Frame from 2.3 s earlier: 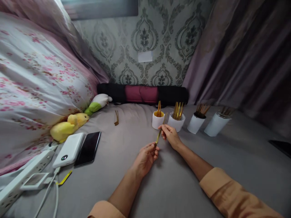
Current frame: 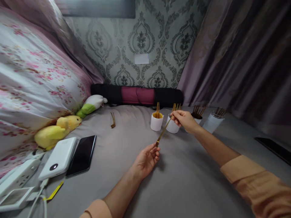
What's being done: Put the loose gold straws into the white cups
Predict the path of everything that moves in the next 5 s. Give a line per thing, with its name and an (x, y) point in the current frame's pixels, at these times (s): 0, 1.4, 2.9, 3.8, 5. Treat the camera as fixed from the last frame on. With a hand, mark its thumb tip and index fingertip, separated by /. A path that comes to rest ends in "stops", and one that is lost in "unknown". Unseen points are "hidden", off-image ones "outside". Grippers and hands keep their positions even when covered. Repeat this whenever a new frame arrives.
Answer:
gold straw: (164, 129) (165, 105) (157, 111) stops
right hand: (172, 111)/(171, 115) (173, 88)/(171, 93) (156, 102)/(154, 105) (158, 102)/(156, 102) (160, 100)/(158, 101)

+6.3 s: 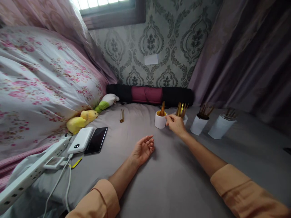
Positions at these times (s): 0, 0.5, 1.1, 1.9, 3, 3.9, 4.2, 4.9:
left hand: (148, 137)/(152, 136) (149, 137)/(153, 137) (151, 137)/(154, 137) (144, 131)/(145, 131) (139, 126)/(138, 125) (124, 121)/(124, 121) (122, 120)/(122, 120) (122, 119)/(121, 119)
right hand: (167, 116)/(165, 119) (160, 126)/(158, 129) (159, 130)/(157, 134) stops

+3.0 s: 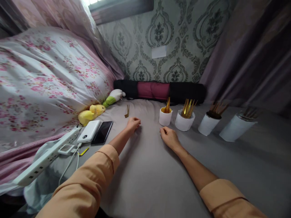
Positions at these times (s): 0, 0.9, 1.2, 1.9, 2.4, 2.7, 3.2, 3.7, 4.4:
left hand: (142, 122)/(141, 121) (128, 116)/(128, 116) stops

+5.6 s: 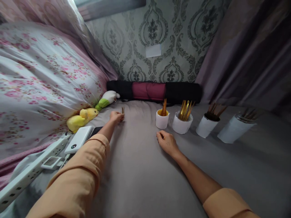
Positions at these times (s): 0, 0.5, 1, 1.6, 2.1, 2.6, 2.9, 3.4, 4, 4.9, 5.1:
gold straw: (122, 113) (124, 113) (125, 115) (134, 119) (141, 123) (144, 124) (146, 122) (153, 122) (158, 130) (160, 129) (160, 129)
left hand: (125, 115)/(123, 116) (127, 117)/(126, 116) (127, 120)/(128, 118) (137, 124)/(137, 123) (146, 132)/(146, 130) (149, 138)/(150, 135) (148, 139)/(151, 136) (148, 140)/(152, 137) (150, 144)/(154, 140) (149, 144)/(153, 142) (148, 143)/(153, 143)
right hand: (158, 133)/(157, 138) (158, 133)/(158, 139) (158, 133)/(157, 138) (158, 133)/(157, 138) (158, 133)/(156, 136) (158, 135)/(155, 134) stops

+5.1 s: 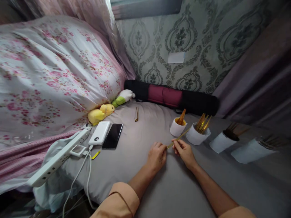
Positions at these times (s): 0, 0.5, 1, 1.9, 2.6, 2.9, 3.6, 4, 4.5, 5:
gold straw: (178, 138) (178, 139) (189, 141) (187, 140) (187, 141) (186, 140) (188, 139) (187, 138) (196, 126) (200, 114)
left hand: (165, 150)/(169, 150) (171, 154)/(173, 150) (177, 156)/(179, 155) (177, 157)/(178, 157) (177, 156)/(177, 156) (176, 155)/(176, 155) (174, 154)/(175, 154) (173, 153)/(174, 154) (168, 150)/(171, 149) (164, 146)/(168, 146)
right hand: (175, 141)/(172, 141) (178, 141)/(175, 142) (185, 147)/(182, 146) (191, 137)/(186, 137) (196, 130)/(191, 131) (196, 129)/(192, 131) (198, 128)/(193, 130) (198, 125)/(194, 128) (215, 110)/(210, 115) (221, 101)/(216, 104)

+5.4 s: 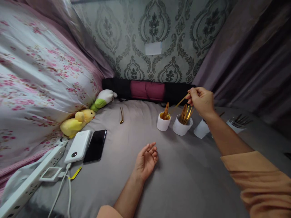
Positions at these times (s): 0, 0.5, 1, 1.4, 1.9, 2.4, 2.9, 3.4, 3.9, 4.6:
gold straw: (178, 104) (172, 107) (169, 110) stops
right hand: (191, 87)/(188, 92) (178, 93)/(177, 96) (173, 100)/(171, 103) (171, 104)/(169, 107) (170, 107)/(168, 108) (171, 108)/(169, 108) (172, 109)/(170, 109) (170, 108)/(168, 111) (161, 118)/(158, 122) (156, 132)/(153, 136)

